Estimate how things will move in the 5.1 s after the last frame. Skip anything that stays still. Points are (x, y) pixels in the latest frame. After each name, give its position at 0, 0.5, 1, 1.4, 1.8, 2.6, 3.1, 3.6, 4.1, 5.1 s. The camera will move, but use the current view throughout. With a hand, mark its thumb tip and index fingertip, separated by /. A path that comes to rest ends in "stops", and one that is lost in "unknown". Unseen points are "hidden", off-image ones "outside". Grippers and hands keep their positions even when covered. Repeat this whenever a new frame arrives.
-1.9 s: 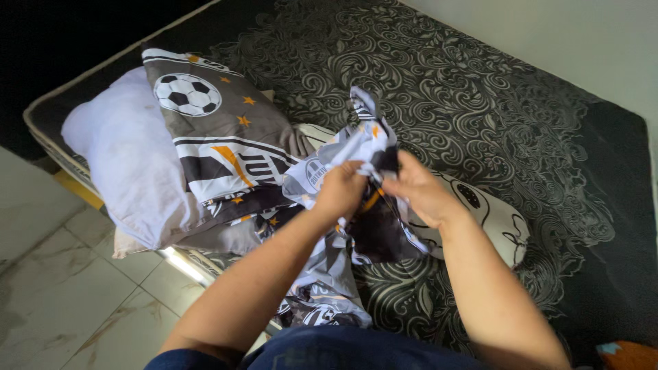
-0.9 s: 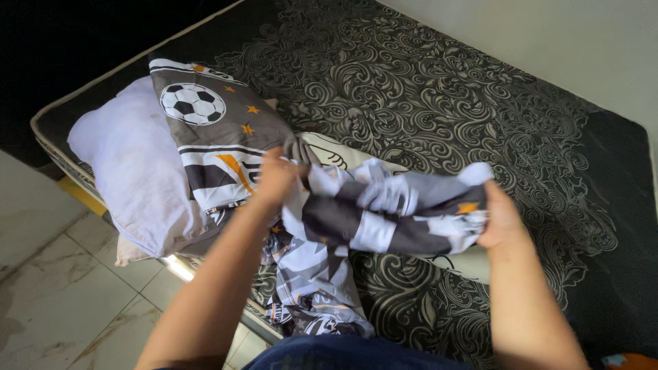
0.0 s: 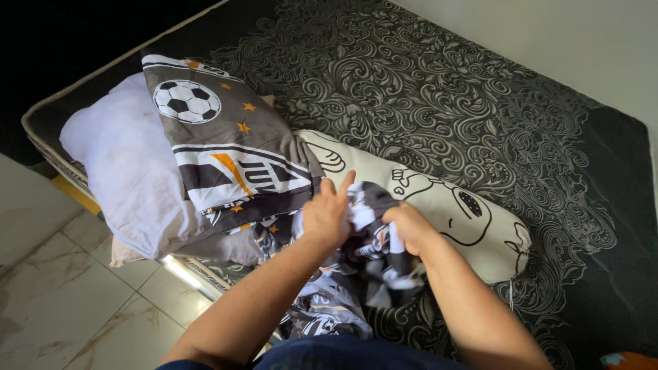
black and white striped Juventus pillowcase: (372, 234) (379, 229) (349, 210) (348, 215) (368, 213) (346, 196) (339, 203) (339, 196) (317, 208) (417, 42)
left hand: (342, 224)/(348, 173) (336, 202)/(359, 205) (302, 162)/(340, 175) (269, 156)/(269, 155) (363, 197)/(357, 173) (289, 142)/(340, 149) (288, 137)/(289, 145) (294, 106)/(316, 110) (317, 129)/(316, 121) unknown
right hand: (381, 214)/(369, 211) (423, 176)/(409, 174) (377, 210)/(377, 181) (472, 167)/(448, 163) (435, 142)/(410, 149) (353, 177)/(347, 178) (415, 172)/(413, 164) (398, 189)/(396, 169) (390, 196)/(391, 177) (588, 77)/(574, 49)

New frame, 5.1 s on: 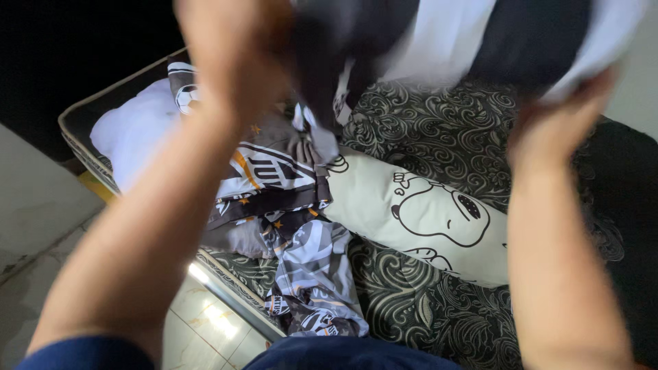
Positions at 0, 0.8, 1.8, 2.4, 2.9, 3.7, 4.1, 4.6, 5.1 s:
black and white striped Juventus pillowcase: (432, 46) (360, 195) (310, 214) (277, 211) (311, 152) (371, 182) stops
lavender-white pillow: (132, 134) (132, 134) (132, 134) (132, 134) (132, 134) (132, 134) (137, 140) (117, 107) (346, 139)
right hand: (603, 81)/(589, 53) (447, 256)/(437, 256) (380, 212)/(370, 218) (348, 188)/(338, 194) (442, 122)/(430, 110) (420, 285)/(419, 281) (394, 274)/(394, 269) (388, 268)/(387, 263) (487, 287)/(437, 270)

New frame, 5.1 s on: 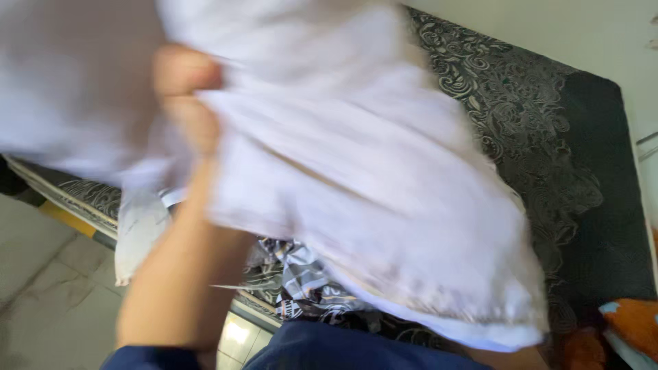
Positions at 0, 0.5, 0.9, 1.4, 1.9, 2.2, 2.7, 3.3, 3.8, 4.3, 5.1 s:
black and white striped Juventus pillowcase: (351, 177) (351, 177) (357, 169) (362, 165) (310, 191) (299, 177) (286, 65) (305, 209) (291, 64) (303, 162) (312, 197)
lavender-white pillow: (329, 164) (578, 242) (533, 264) (521, 254) (521, 254) (521, 254) (521, 254) (521, 254) (521, 254) (521, 254) (510, 261)
left hand: (227, 70)/(268, 19) (438, 182)/(444, 186) (394, 219)/(380, 233) (334, 184)/(339, 184) (275, 208)/(283, 208) (236, 169)/(253, 167) (98, 74)/(84, 52) (277, 274)/(279, 284) (184, 24)/(187, 23) (256, 230)/(254, 217) (280, 266)/(265, 259)
right hand: (479, 264)/(429, 255) (574, 276)/(570, 267) (581, 287)/(614, 285) (487, 220)/(510, 212) (363, 213)/(367, 220) (353, 194)/(347, 198) (425, 58)/(418, 46) (383, 225)/(380, 231) (410, 52)/(387, 37) (404, 189)/(393, 188) (461, 244)/(504, 234)

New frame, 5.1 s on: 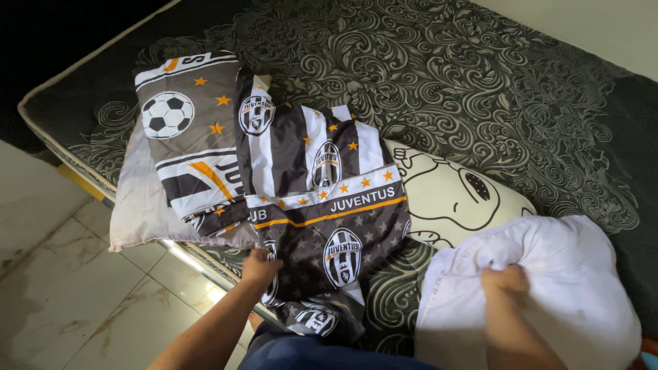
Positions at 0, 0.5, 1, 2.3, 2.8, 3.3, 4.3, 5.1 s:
black and white striped Juventus pillowcase: (321, 195) (322, 192) (310, 194) (315, 156) (317, 146) (288, 140) (305, 146) (304, 158)
lavender-white pillow: (529, 293) (531, 275) (442, 247) (380, 257) (343, 249) (333, 242) (369, 224) (328, 248)
left hand: (281, 262)/(268, 252) (374, 262)/(358, 223) (294, 248)/(303, 256) (287, 206)/(286, 180) (280, 168)/(283, 163) (246, 182)/(250, 167) (253, 202)/(247, 186) (251, 235)/(253, 236)
right hand: (477, 263)/(529, 260) (619, 281)/(631, 262) (408, 344)/(407, 345) (444, 270)/(444, 229) (296, 214)/(300, 183) (340, 163)/(341, 157) (285, 188)/(286, 180) (368, 194)/(372, 182)

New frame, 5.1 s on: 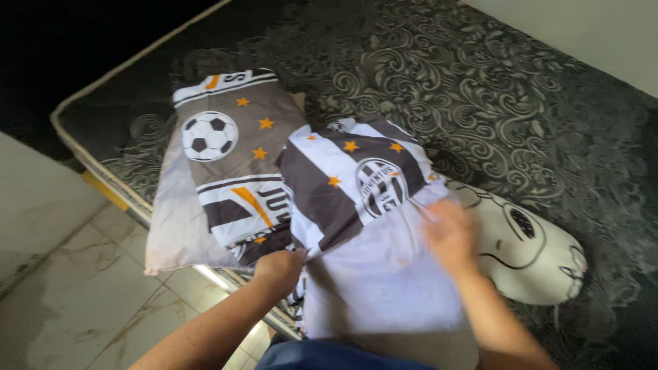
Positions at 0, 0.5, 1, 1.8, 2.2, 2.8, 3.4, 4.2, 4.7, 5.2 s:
black and white striped Juventus pillowcase: (355, 180) (336, 164) (386, 192) (368, 168) (363, 170) (350, 178) (338, 173) (318, 168) (320, 174) (333, 176)
lavender-white pillow: (380, 277) (373, 280) (336, 268) (472, 227) (442, 255) (297, 234) (296, 259) (368, 265) (380, 268) (373, 248)
left hand: (300, 259)/(301, 259) (398, 181)/(398, 168) (477, 325)/(481, 318) (317, 241)/(309, 229) (362, 269)/(372, 227) (359, 279)/(363, 271) (413, 266)/(418, 213) (389, 198)/(372, 183) (385, 226)/(382, 220) (298, 214)/(288, 202)
right hand: (424, 223)/(430, 210) (395, 229)/(395, 223) (380, 201)/(379, 189) (341, 252)/(336, 242) (434, 263)/(450, 250) (356, 264)/(356, 261) (418, 223)/(412, 219) (370, 218)/(364, 213) (353, 204)/(348, 193) (346, 187)/(342, 170)

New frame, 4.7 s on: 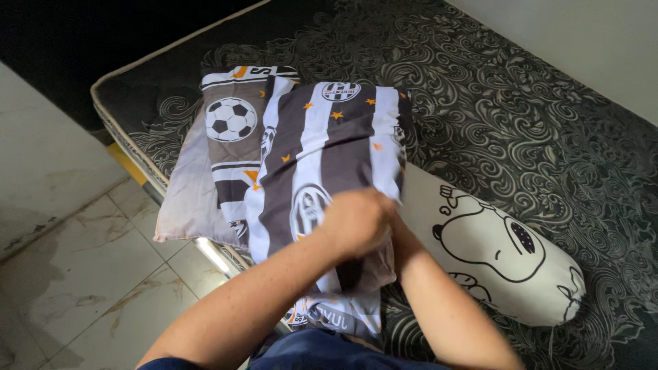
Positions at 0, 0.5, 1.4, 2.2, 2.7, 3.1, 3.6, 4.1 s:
black and white striped Juventus pillowcase: (329, 170) (341, 174) (332, 145) (325, 134) (324, 139) (327, 142) (326, 129) (332, 122)
lavender-white pillow: (375, 269) (371, 249) (364, 215) (342, 243) (329, 217) (347, 218) (355, 187) (358, 186)
left hand: (386, 223)/(383, 217) (304, 204)/(296, 192) (260, 220)/(248, 224) (343, 171)/(353, 154) (369, 259)/(384, 253) (339, 216)/(359, 204) (341, 170)/(354, 151) (342, 170)/(359, 147)
right hand: (357, 205)/(353, 194) (352, 188)/(350, 172) (323, 211)/(306, 191) (354, 206)/(346, 189) (361, 173)/(359, 164) (402, 201)/(405, 203) (393, 249)/(384, 213) (365, 257)/(358, 237)

